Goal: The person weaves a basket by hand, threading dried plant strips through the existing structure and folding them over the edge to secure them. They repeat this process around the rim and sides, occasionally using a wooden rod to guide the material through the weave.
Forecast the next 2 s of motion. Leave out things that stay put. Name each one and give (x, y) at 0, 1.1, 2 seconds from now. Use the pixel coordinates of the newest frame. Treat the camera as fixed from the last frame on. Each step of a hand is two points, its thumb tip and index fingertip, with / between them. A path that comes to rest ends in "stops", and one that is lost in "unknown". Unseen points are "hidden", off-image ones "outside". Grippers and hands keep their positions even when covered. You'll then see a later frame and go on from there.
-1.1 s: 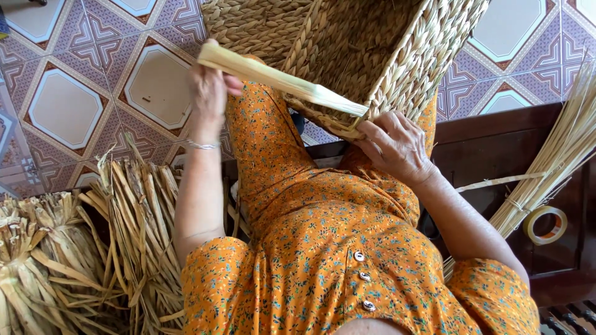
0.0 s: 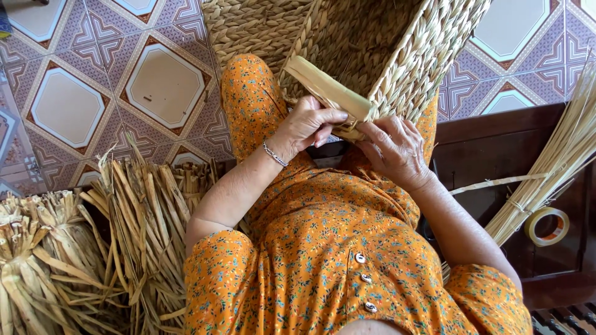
pale flat dried plant strip: (326, 88) (333, 98) (346, 85)
left hand: (343, 114)/(340, 110) (349, 120)/(348, 118) (353, 105)/(354, 118)
right hand: (360, 144)/(361, 124) (370, 130)/(378, 122) (378, 122)/(378, 127)

